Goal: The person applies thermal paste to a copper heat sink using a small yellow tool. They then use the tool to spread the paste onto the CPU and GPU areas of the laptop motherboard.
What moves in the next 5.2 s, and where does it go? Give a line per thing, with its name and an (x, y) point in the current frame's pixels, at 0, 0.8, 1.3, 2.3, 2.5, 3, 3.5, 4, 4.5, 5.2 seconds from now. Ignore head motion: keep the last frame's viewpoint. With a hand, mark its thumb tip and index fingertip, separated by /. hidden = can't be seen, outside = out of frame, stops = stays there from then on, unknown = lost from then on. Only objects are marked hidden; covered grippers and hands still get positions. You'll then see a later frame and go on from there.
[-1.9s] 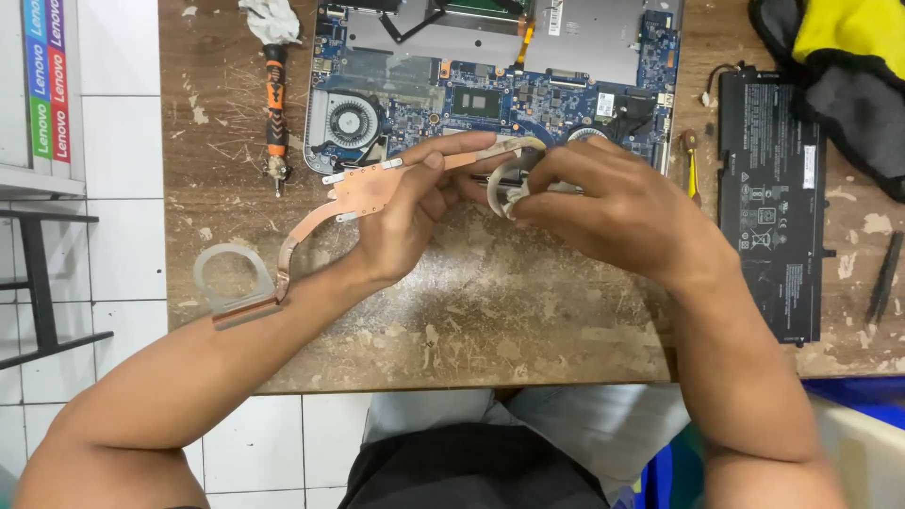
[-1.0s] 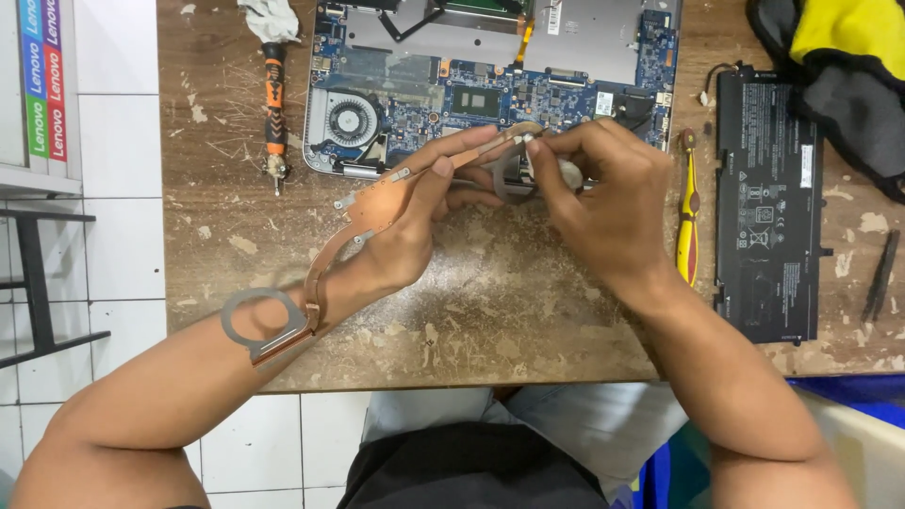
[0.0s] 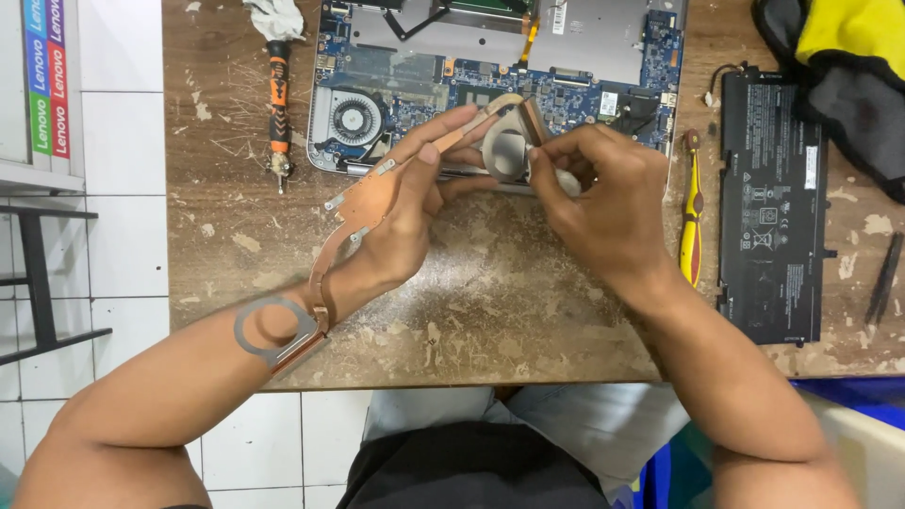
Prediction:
copper heat sink: (371, 202) (367, 191) (373, 195) (174, 274) (208, 241) (361, 118) (467, 40) (458, 52) (490, 80) (486, 65)
yellow toothbrush: (692, 212) hidden hidden (523, 111) (537, 129) (568, 156) (535, 182) (489, 199) (487, 187) (472, 196)
small crumpled white tissue: (567, 181) (598, 164) (594, 164) (595, 248) stops
left hand: (435, 147)/(473, 114) (438, 146)/(485, 128) (446, 154)/(492, 143) (257, 213)/(273, 181) (308, 190)/(318, 175) (467, 160)/(467, 159) (506, 118)/(515, 132) (486, 118)/(504, 137) (482, 137)/(489, 173) (487, 136)/(498, 176)
right hand: (534, 156)/(538, 160) (562, 132)/(570, 144) (568, 128)/(580, 146) (524, 129)/(536, 112) (532, 129)/(528, 123) (513, 164)/(536, 170) (517, 192)/(536, 181) (502, 196)/(509, 191) (503, 173)/(507, 173) (488, 192)/(488, 184)

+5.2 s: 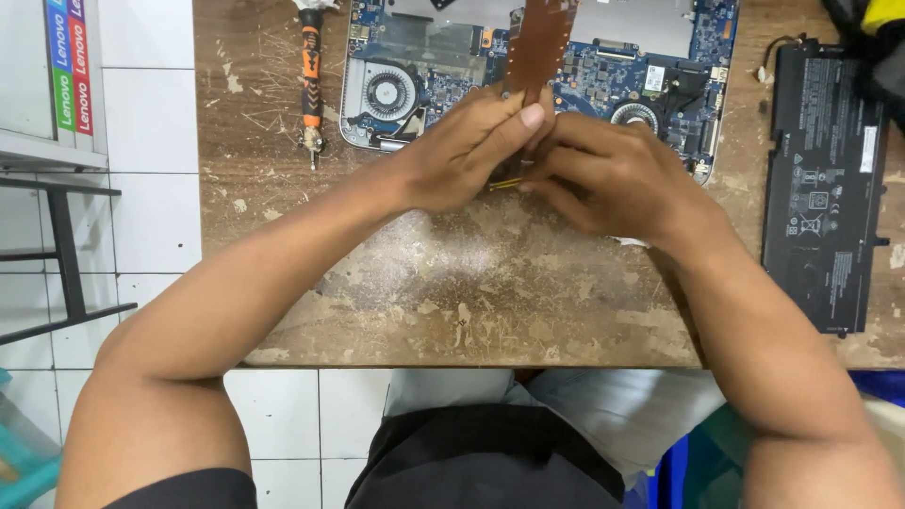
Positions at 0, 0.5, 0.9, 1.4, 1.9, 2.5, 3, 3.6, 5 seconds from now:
copper heat sink: (540, 42) (534, 40) (535, 42) (534, 44) (535, 42) (535, 43) (530, 37) (526, 34) (521, 35)
yellow toothbrush: (511, 182) (505, 192) (496, 194) (493, 199) (488, 205) (495, 204) (510, 198) (523, 194) (507, 186)
left hand: (539, 119)/(543, 162) (521, 111)/(526, 151) (525, 114)/(528, 158) (520, 119)/(531, 152) (519, 127)/(529, 153) (514, 129)/(529, 152) (515, 128)/(529, 149) (512, 125)/(527, 147) (507, 119)/(527, 143)
right hand: (527, 178)/(529, 170) (527, 188)/(534, 181) (511, 193)/(532, 187) (511, 197)/(525, 192) (505, 203)/(516, 199) (517, 201)/(525, 198) (530, 199)/(538, 191) (540, 194)/(547, 190) (528, 185)/(535, 179)

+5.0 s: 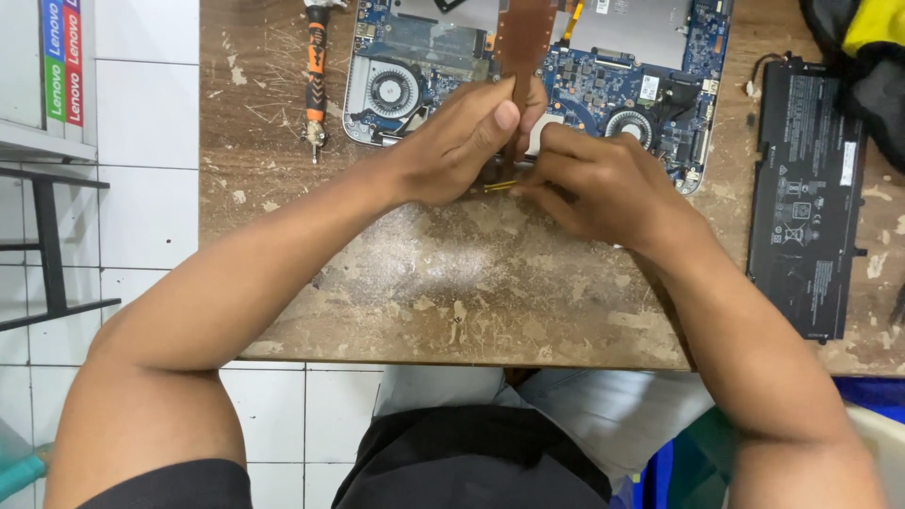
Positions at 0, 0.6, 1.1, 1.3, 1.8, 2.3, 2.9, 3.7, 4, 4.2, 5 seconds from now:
yellow toothbrush: (503, 185) (484, 194) (483, 194) (479, 205) (497, 190) (520, 187) (514, 191) (484, 199) (481, 197) (483, 185) (481, 202)
right hand: (524, 185)/(532, 179) (500, 191)/(518, 191) (498, 196)/(512, 194) (496, 205)/(509, 201) (517, 192)/(527, 184) (535, 188)/(544, 185) (529, 197)/(543, 186) (504, 197)/(517, 198) (498, 200)/(502, 196) (498, 186)/(519, 182) (496, 209)/(510, 202)

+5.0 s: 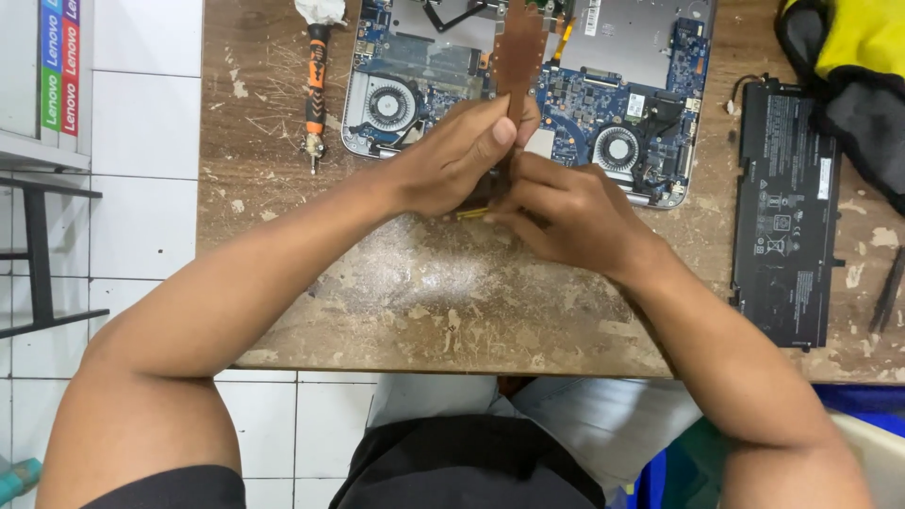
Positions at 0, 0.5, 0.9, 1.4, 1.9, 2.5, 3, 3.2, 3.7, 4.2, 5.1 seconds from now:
copper heat sink: (519, 52) (518, 50) (519, 52) (519, 52) (519, 53) (521, 52) (519, 52) (523, 65) (547, 219) (532, 230) (479, 119)
yellow toothbrush: (477, 212) (477, 201) (477, 215) (478, 202) (486, 198) (510, 200) (514, 215) (606, 164) (707, 77) (718, 84) (707, 103)
left hand: (505, 132)/(514, 155) (508, 129)/(516, 152) (505, 124)/(529, 153) (504, 120)/(528, 149) (507, 128)/(518, 154) (507, 131)/(519, 156) (511, 127)/(518, 157) (528, 136)/(524, 169) (501, 278)/(483, 303) (494, 232)/(463, 317) (436, 168)/(494, 156)
right hand: (491, 219)/(505, 213) (491, 206)/(504, 201) (485, 216)/(500, 218) (491, 205)/(508, 205) (507, 198)/(517, 195) (529, 204)/(533, 200) (526, 222)/(542, 216) (584, 171)/(598, 160) (652, 67)/(657, 35) (643, 94)/(648, 80) (635, 147)/(646, 142)

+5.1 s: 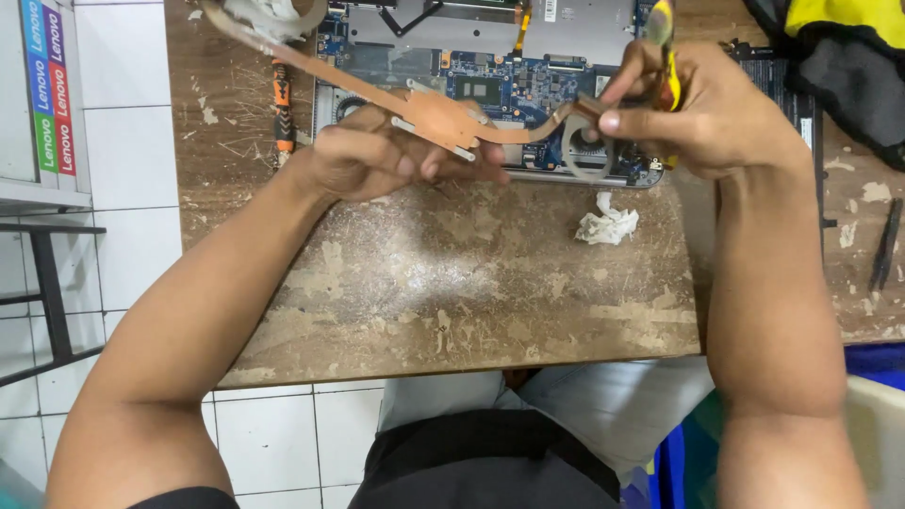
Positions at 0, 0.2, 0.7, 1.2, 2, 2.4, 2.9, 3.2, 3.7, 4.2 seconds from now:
copper heat sink: (440, 120) (446, 73) (468, 64) (486, 93) (494, 144) (496, 152) (498, 152) (498, 155) (498, 157) (494, 218)
yellow toothbrush: (669, 78) (632, 117) (542, 206) (506, 220) (436, 225) (435, 229) (434, 228) (442, 226) (448, 224) (602, 131)
left hand: (402, 175)/(455, 157) (442, 124)/(492, 121) (461, 100)/(508, 110) (492, 123)/(482, 182) (510, 156)/(465, 182) (520, 160)/(464, 182) (511, 164)/(458, 179) (510, 165)/(466, 191) (506, 165)/(471, 201) (467, 232)/(449, 247)
right hand: (603, 130)/(613, 123) (589, 184)/(566, 151) (502, 252)/(516, 217) (492, 228)/(498, 210) (466, 216)/(460, 216) (475, 212)/(458, 222) (472, 210)/(460, 223) (477, 215)/(463, 216) (477, 216)/(466, 215) (596, 137)/(608, 116)

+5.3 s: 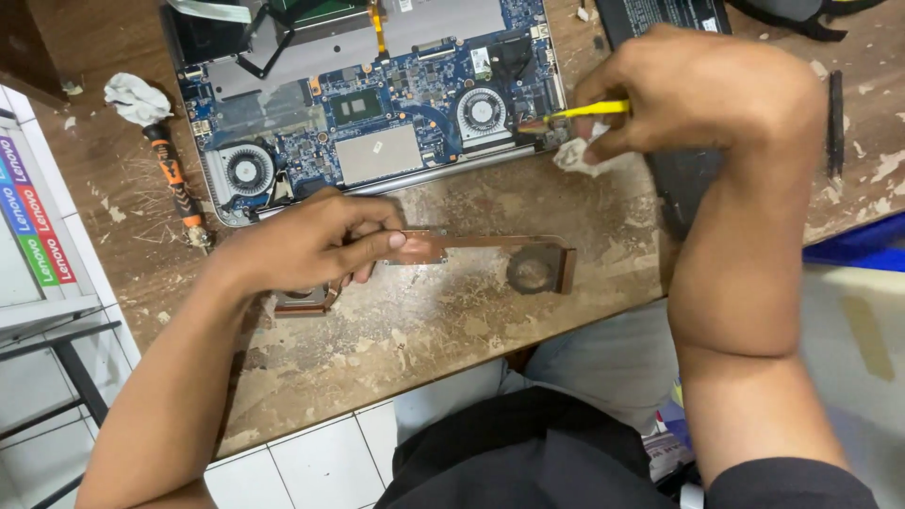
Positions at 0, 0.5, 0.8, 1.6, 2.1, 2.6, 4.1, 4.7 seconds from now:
copper heat sink: (416, 247) (421, 229) (417, 245) stops
yellow toothbrush: (594, 109) (588, 68) (555, 73) (537, 99) (543, 114) (507, 94) (511, 151) (503, 145)
small crumpled white tissue: (583, 154) (600, 128) (600, 128) hidden hidden hidden hidden hidden
opened laptop with exposed motherboard: (361, 73) (361, 73) (361, 72) (343, 86) (352, 120) (342, 129) stops
left hand: (396, 249)/(399, 259) (419, 245)/(399, 219) (437, 243)/(414, 161) (425, 210)/(404, 224) (391, 232)/(404, 261) (458, 242)/(438, 211) (465, 230)/(450, 213) (465, 228)/(474, 182)
right hand: (595, 162)/(594, 136) (564, 100)/(572, 67) (540, 112)/(561, 65) (534, 144)/(539, 94) (538, 169)/(541, 106) (497, 115)/(500, 81) (515, 162)/(515, 159) (504, 155)/(514, 154)

